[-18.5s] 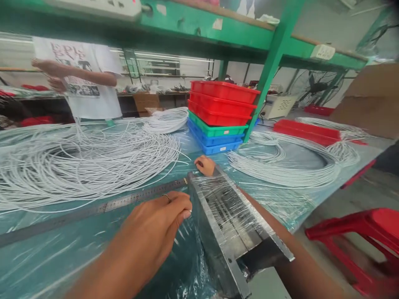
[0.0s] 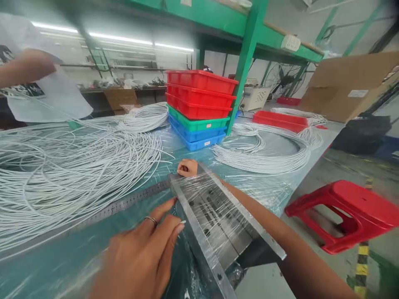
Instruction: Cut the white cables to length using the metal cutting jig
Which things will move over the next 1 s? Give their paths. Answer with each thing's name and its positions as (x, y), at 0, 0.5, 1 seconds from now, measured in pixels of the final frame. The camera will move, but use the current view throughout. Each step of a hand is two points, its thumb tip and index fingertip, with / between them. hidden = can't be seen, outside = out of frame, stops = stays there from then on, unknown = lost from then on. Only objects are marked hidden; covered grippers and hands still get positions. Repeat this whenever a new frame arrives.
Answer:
left hand: (170, 227)/(177, 230) (172, 225)/(183, 225) (170, 228)/(184, 225)

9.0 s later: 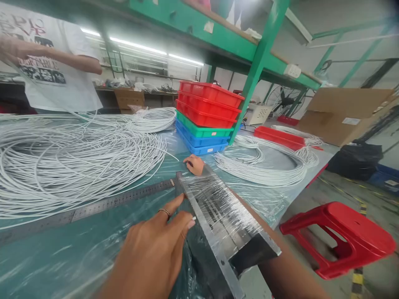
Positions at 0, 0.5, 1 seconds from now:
white cable: (94, 279) (93, 282) (86, 288)

